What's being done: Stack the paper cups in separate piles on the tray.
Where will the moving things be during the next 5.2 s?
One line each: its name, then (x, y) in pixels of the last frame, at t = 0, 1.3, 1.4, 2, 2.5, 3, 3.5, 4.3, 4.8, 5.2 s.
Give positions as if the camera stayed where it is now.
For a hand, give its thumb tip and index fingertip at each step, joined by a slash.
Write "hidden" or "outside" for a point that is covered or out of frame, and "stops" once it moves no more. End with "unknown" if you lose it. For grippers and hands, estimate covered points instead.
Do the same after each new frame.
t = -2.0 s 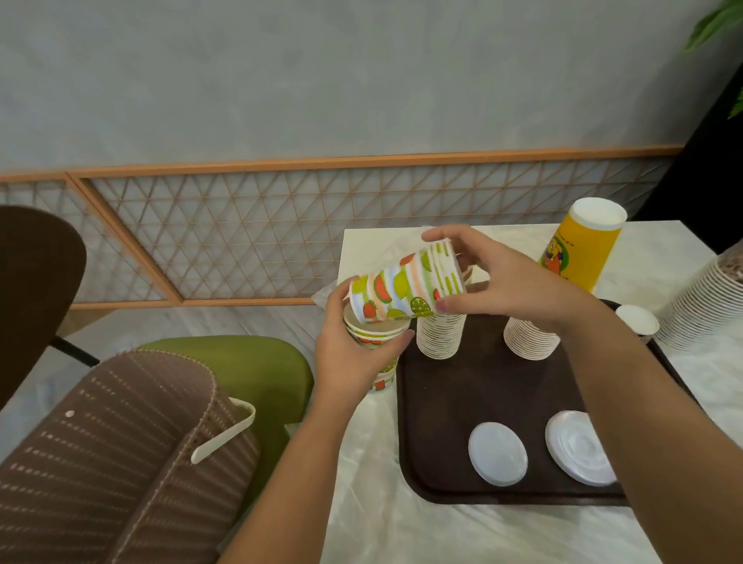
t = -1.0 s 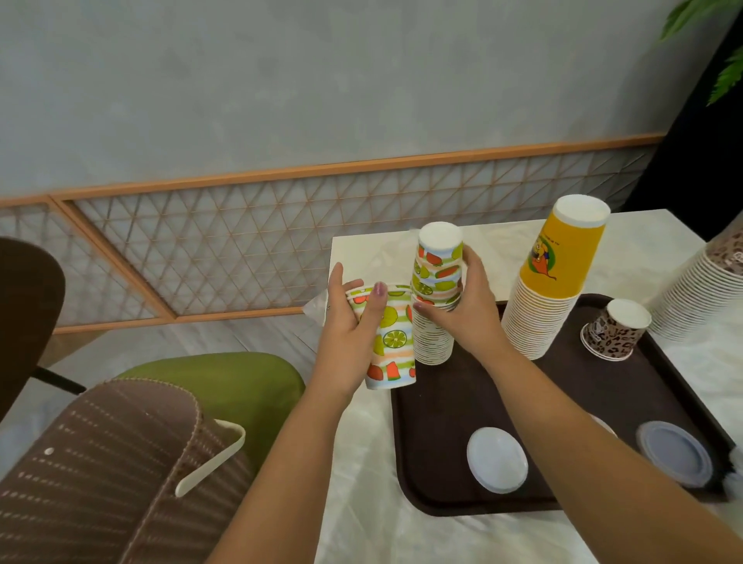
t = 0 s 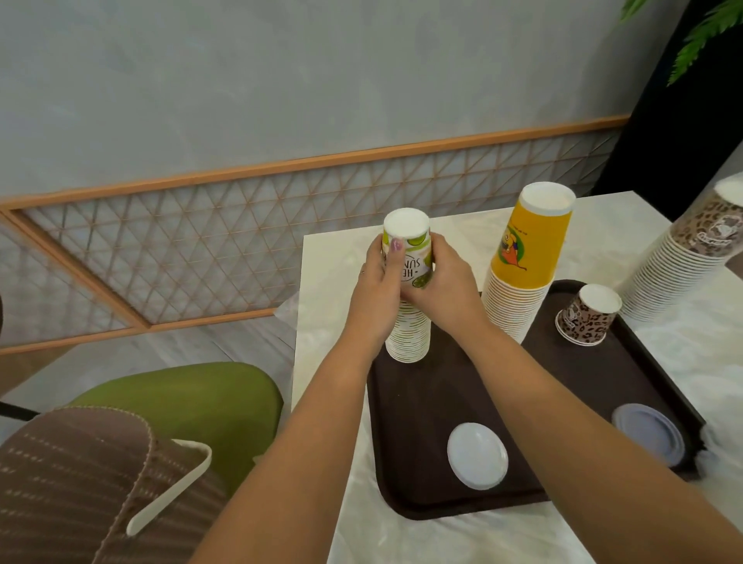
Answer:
tall stack of leopard-print paper cups: (680, 256) (680, 256) (680, 256) (674, 244) (686, 238) (719, 221) (651, 305) (402, 471) (372, 526) (362, 522)
clear plastic cup sleeve: (679, 257) (679, 257) (679, 257) (676, 239) (691, 233) (704, 204) (622, 281) (397, 471) (378, 526) (369, 519)
left hand: (396, 238)/(399, 226) (657, 289)/(631, 239) (701, 269)/(669, 212) outside/(706, 175) outside/(740, 190) outside (665, 350)/(547, 265) outside/(361, 499) outside/(355, 514) outside/(346, 510)
right hand: (387, 276)/(412, 237) (708, 259)/outside (726, 254)/outside (678, 264)/(709, 229) (698, 271)/(711, 234) outside outside outside/(422, 447) (359, 563)/(337, 507) (331, 541)/(342, 524)

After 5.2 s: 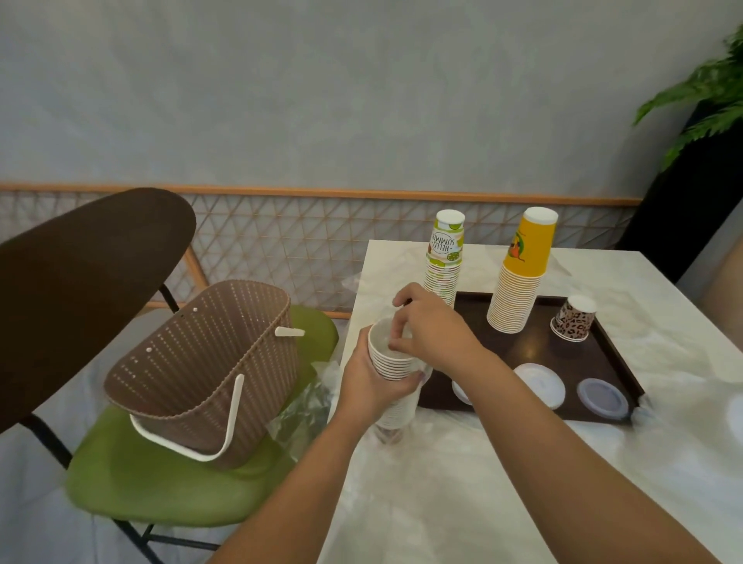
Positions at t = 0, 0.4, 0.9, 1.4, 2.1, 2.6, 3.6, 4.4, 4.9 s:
clear plastic cup sleeve: (398, 374) (407, 343) (405, 340) (424, 306) (406, 310) (400, 324) (417, 355) (406, 392) (404, 429)
left hand: (429, 376)/(396, 333) (424, 379)/(392, 329) (424, 378)/(388, 327) (424, 384)/(388, 328) (426, 405)/(389, 350) (425, 432)/(394, 375) (420, 411)/(392, 365) (419, 441)/(395, 389) (424, 409)/(399, 357)
right hand: (387, 340)/(393, 338) (447, 265)/(444, 266) (423, 284)/(425, 266) (543, 222)/(563, 195) (373, 380)/(400, 322) (377, 405)/(400, 358) (408, 382)/(424, 310) (376, 419)/(397, 377) (399, 439)/(402, 392)

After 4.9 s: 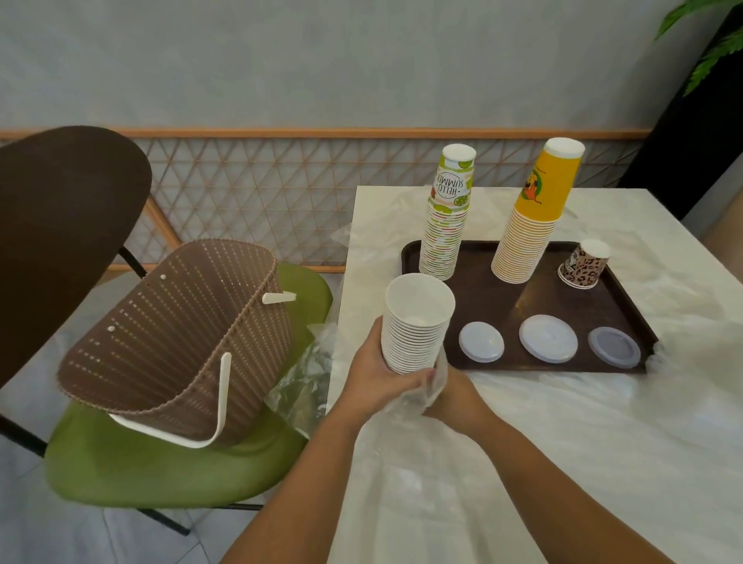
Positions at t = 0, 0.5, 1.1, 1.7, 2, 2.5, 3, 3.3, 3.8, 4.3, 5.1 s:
tall stack of leopard-print paper cups: (413, 337) (404, 335) (427, 281) (390, 291) stops
clear plastic cup sleeve: (413, 393) (389, 408) (401, 384) (398, 383) (410, 363) (495, 336) (624, 343) (664, 358) (595, 372) (557, 424) (525, 431)
left hand: (439, 376)/(407, 320) (403, 387)/(384, 349) (412, 400)/(398, 366) (396, 375)/(400, 368) (391, 361)/(393, 363) (490, 326)/(477, 304) (540, 344)/(484, 322) (565, 419)/(558, 407) (516, 367)/(486, 350) (438, 397)/(445, 453) (411, 440)/(406, 489)
right hand: (409, 405)/(409, 354) (388, 376)/(408, 318) (392, 338)/(420, 289) (370, 335)/(398, 294) (393, 387)/(418, 307) (491, 345)/(504, 321) (685, 340)/(692, 334) outside (692, 394)/(683, 380) (665, 428)/(674, 414) (458, 468)/(458, 429)

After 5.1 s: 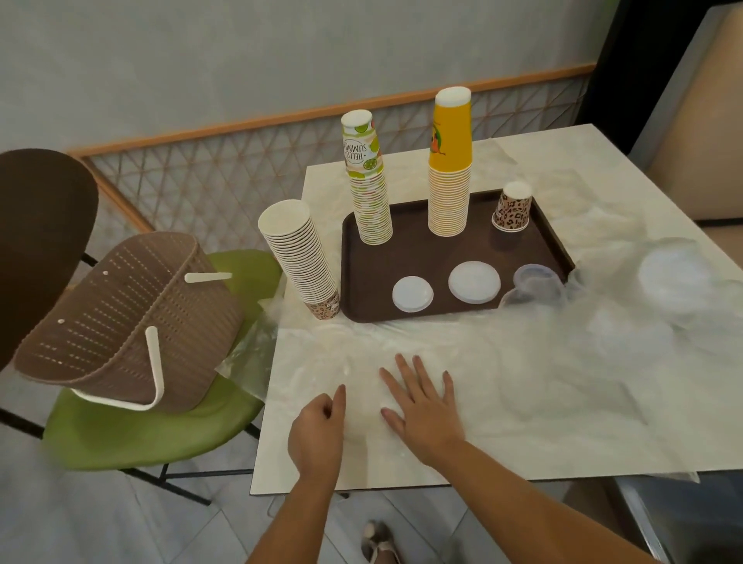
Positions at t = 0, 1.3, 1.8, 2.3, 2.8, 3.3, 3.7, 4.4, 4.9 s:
tall stack of leopard-print paper cups: (301, 259) (301, 259) (301, 259) (301, 259) (301, 259) (301, 259) (301, 259) (301, 259) (303, 245)
clear plastic cup sleeve: (447, 366) (433, 375) (422, 368) (449, 373) (456, 375) (469, 374) (461, 368) stops
left hand: (336, 384)/(329, 425) (382, 385)/(354, 362) (377, 384)/(353, 367) (422, 393)/(409, 356) (473, 397)/(460, 353) (472, 393)/(457, 350) (450, 379)/(439, 360) (336, 282)/(265, 252) (334, 272)/(299, 240)
right hand: (386, 405)/(392, 373) (471, 378)/(493, 362) (445, 380)/(454, 367) unknown

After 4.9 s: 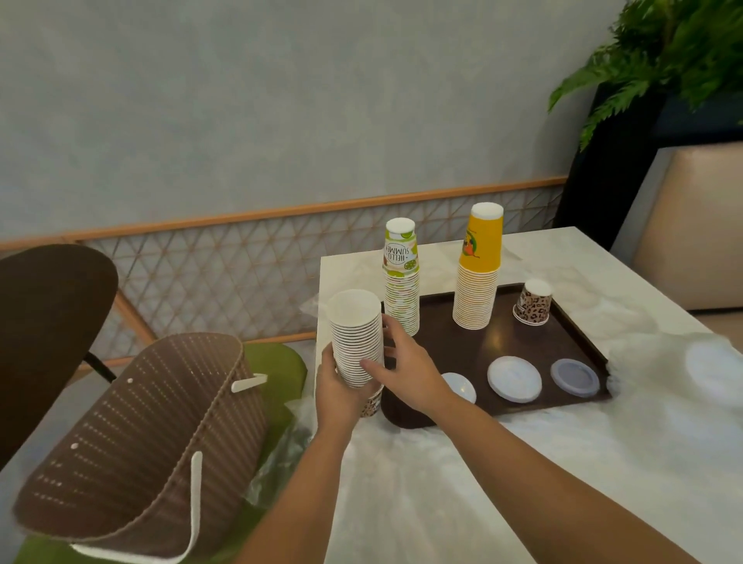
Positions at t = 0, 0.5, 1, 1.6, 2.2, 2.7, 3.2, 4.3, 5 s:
tall stack of leopard-print paper cups: (358, 347) (406, 316) (477, 296) (495, 290) (507, 279) (499, 291) (514, 287) (501, 303) (497, 300)
small bunch of leopard-print paper cups: hidden hidden (513, 247) (581, 218) (549, 264) (532, 282) hidden (531, 301) (531, 301)
small bunch of leopard-print paper cups: hidden hidden hidden hidden hidden hidden (581, 227) (593, 220) (546, 254)
left hand: (388, 374)/(347, 340) (428, 349)/(381, 302) (489, 333)/(447, 285) (521, 305)/(476, 266) (529, 298)/(490, 260) (521, 309)/(481, 270) (528, 319)/(496, 276) (523, 309)/(484, 272) (518, 310)/(481, 270)
right hand: (357, 360)/(375, 310) (397, 294)/(410, 223) (477, 263)/(475, 212) (562, 258)/(547, 219) (522, 285)/(547, 262) (509, 302)/(532, 282) (518, 280)/(501, 237) (554, 278)/(533, 249) (512, 290)/(530, 270)

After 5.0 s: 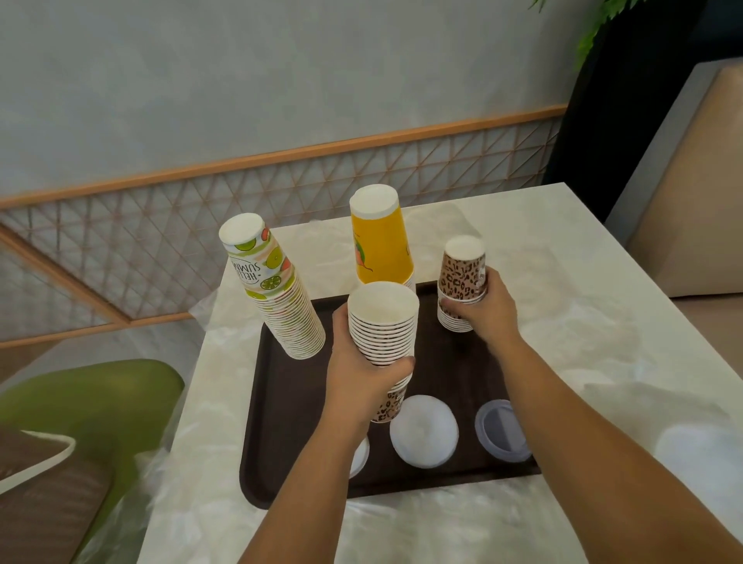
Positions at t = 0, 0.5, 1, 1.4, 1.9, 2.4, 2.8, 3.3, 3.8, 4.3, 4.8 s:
tall stack of leopard-print paper cups: (383, 347) (387, 352) (391, 356) (391, 370) (381, 369) (381, 352) (382, 351) (381, 355) (382, 361) (373, 374) (385, 369)
small bunch of leopard-print paper cups: (462, 274) (464, 294) (464, 294) (464, 294) (464, 294) (464, 294) hidden hidden hidden hidden hidden
small bunch of leopard-print paper cups: hidden hidden (392, 350) (424, 339) (432, 324) (488, 228) (465, 268) (462, 279) stops
small bunch of leopard-print paper cups: hidden hidden hidden hidden hidden hidden hidden hidden (384, 337) (411, 309) (475, 205)
left hand: (414, 359)/(366, 296) (419, 367)/(373, 302) (420, 375)/(380, 307) (423, 380)/(383, 312) (411, 369)/(372, 308) (413, 354)/(366, 294) (415, 354)/(369, 295) (412, 357)/(367, 302) (417, 368)/(377, 316) (406, 361)/(366, 315) (417, 361)/(373, 310)
right hand: (441, 300)/(472, 268) (425, 276)/(459, 221) (376, 355)/(373, 267) (406, 327)/(405, 262) (433, 318)/(425, 246) (443, 251)/(484, 197) (443, 287)/(475, 254) (454, 250)/(493, 218) (368, 359)/(363, 283) (425, 325)/(409, 262) (446, 253)/(485, 192)

